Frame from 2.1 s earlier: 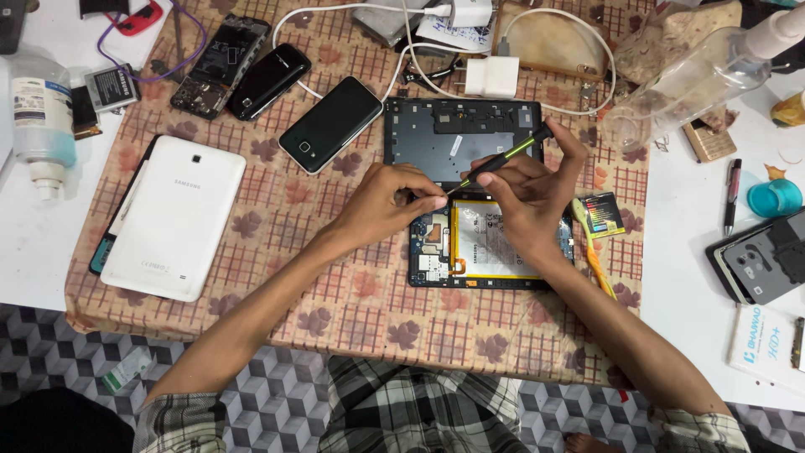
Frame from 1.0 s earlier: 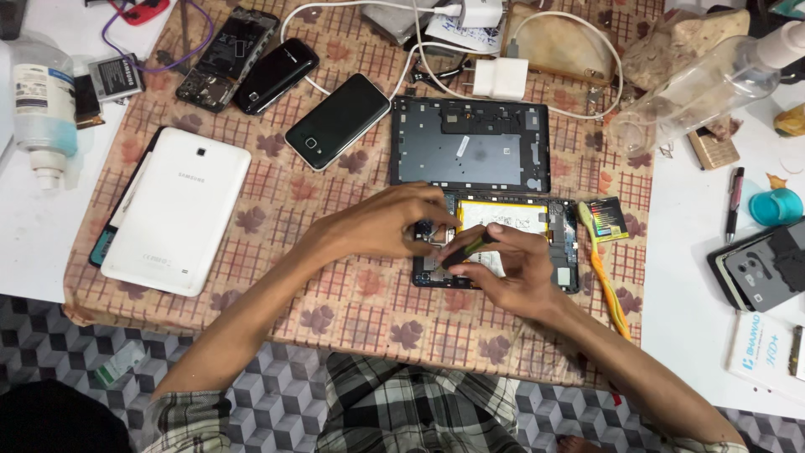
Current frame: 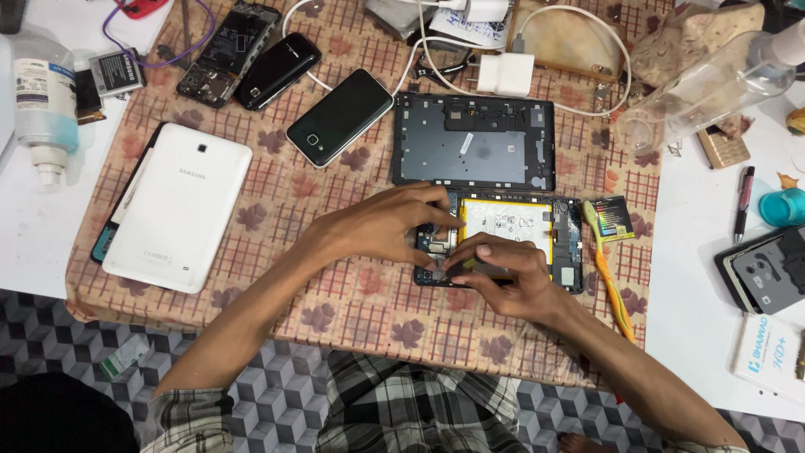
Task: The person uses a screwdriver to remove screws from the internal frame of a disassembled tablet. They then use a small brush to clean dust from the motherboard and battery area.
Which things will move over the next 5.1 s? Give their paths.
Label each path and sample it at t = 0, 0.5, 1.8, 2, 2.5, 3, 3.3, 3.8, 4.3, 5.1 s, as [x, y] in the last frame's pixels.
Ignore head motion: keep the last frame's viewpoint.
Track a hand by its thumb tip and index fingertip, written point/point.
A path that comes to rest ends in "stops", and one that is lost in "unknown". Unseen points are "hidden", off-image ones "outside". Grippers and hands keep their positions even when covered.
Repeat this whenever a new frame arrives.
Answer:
black and green precision screwdriver: [465, 263] [452, 280] [522, 205] [522, 205] [522, 209] [517, 214] [517, 214] [517, 212] [475, 255] [468, 265]
left hand: [426, 280]/[457, 226] [425, 279]/[459, 227] [457, 249]/[463, 236] [457, 246]/[463, 237] [456, 247]/[458, 239] [455, 249]/[458, 239] [456, 248]/[459, 238] [455, 258]/[461, 239] [432, 276]/[480, 215] [427, 280]/[464, 222]
right hand: [456, 280]/[477, 248] [451, 294]/[442, 286] [505, 219]/[571, 175] [507, 219]/[571, 173] [505, 224]/[571, 181] [498, 228]/[563, 191] [500, 228]/[564, 192] [501, 226]/[567, 187] [468, 273]/[499, 232] [462, 283]/[479, 251]

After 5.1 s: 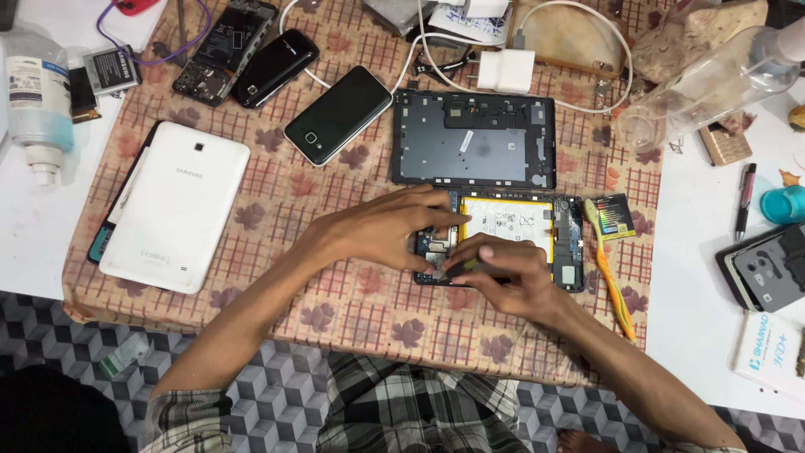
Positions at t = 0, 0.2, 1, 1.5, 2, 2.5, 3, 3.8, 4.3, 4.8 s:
black and green precision screwdriver: [467, 264] [456, 283] [459, 289] [451, 284] [449, 287] [453, 285] [449, 284] [449, 280] [454, 285] [447, 279]
right hand: [460, 282]/[478, 250] [446, 302]/[457, 281] [427, 295]/[433, 303] [441, 303]/[458, 293] [439, 297]/[451, 289] [430, 310]/[453, 292] [447, 303]/[461, 292] [441, 291]/[456, 273] [428, 303]/[457, 288] [443, 289]/[452, 275]

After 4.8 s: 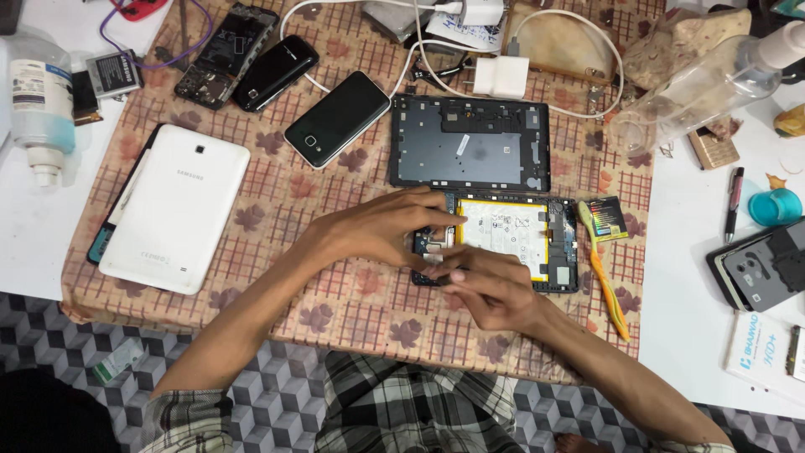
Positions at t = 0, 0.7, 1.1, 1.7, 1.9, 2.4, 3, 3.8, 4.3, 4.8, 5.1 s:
right hand: [442, 290]/[451, 275] [443, 295]/[449, 276] [435, 298]/[465, 279] [439, 294]/[446, 282] [431, 309]/[450, 295] [437, 287]/[450, 273] [438, 296]/[458, 276] [443, 290]/[459, 269] [428, 299]/[453, 278] [439, 294]/[461, 271] [437, 297]/[463, 272]

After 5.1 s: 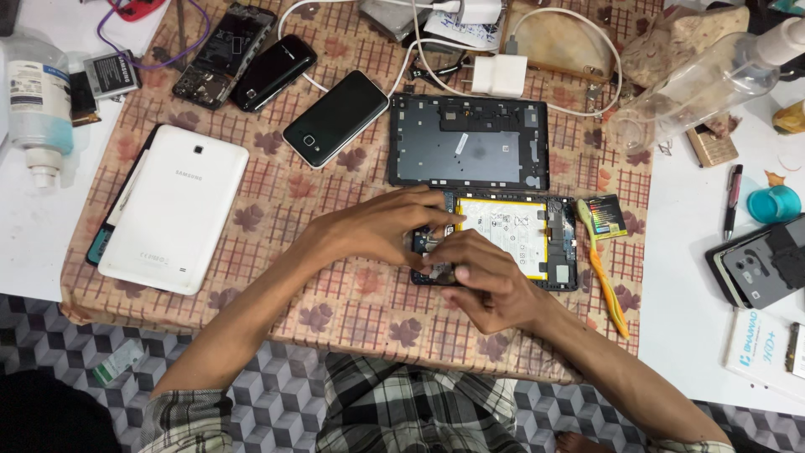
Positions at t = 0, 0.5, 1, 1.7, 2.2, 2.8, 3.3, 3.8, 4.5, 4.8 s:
right hand: [437, 296]/[463, 271] [429, 296]/[451, 262] [433, 298]/[460, 276] [437, 301]/[463, 270] [432, 295]/[456, 255] [438, 287]/[460, 263] [432, 300]/[465, 267] [437, 292]/[462, 268] [436, 286]/[449, 264] [437, 292]/[452, 262]

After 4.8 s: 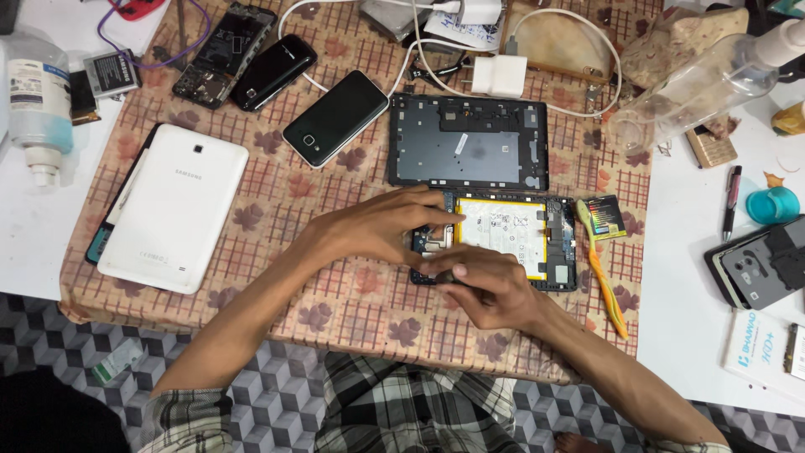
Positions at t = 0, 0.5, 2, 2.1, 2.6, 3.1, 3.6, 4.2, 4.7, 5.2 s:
black and green precision screwdriver: [445, 276] [454, 274] [578, 172] [578, 171] [584, 170] [579, 170] [578, 170] [577, 169] [577, 170] [564, 170]
left hand: [421, 282]/[456, 221] [421, 281]/[457, 222] [423, 161]/[409, 163] [420, 159]/[406, 163] [417, 159]/[407, 162] [416, 162]/[407, 164] [414, 159]/[403, 163] [415, 160]/[402, 164] [407, 152]/[390, 163] [407, 154]/[392, 164]
right hand: [437, 293]/[451, 263] [439, 296]/[465, 267] [553, 183]/[633, 138] [555, 181]/[634, 136] [560, 175]/[644, 133] [556, 178]/[637, 135] [554, 179]/[635, 136] [551, 178]/[632, 134] [553, 178]/[633, 137] [540, 180]/[611, 142]

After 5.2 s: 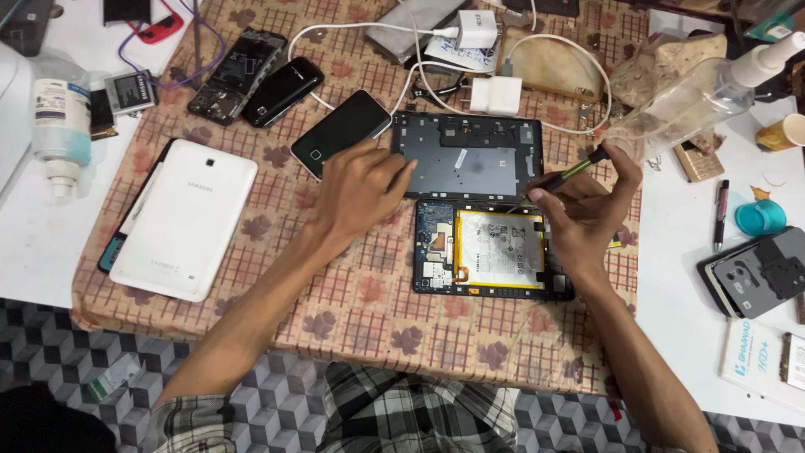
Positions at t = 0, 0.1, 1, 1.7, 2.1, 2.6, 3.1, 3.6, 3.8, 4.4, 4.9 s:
black and green precision screwdriver: [558, 179] [556, 179] [630, 204] [647, 219] [656, 234] [651, 235] stops
left hand: [409, 165]/[395, 174] [410, 165]/[396, 173] [431, 187]/[424, 188] [512, 280]/[523, 241] [520, 270]/[547, 243] [536, 276]/[551, 244] [539, 271]/[548, 247] [543, 280]/[548, 245] [546, 277]/[551, 245] [546, 279]/[551, 243] [544, 277]/[546, 250]
right hand: [536, 189]/[602, 152] [535, 187]/[599, 151] [620, 222]/[623, 169] [635, 236]/[657, 177] [640, 244]/[670, 196] [636, 246]/[666, 201] [635, 250]/[664, 202] stops

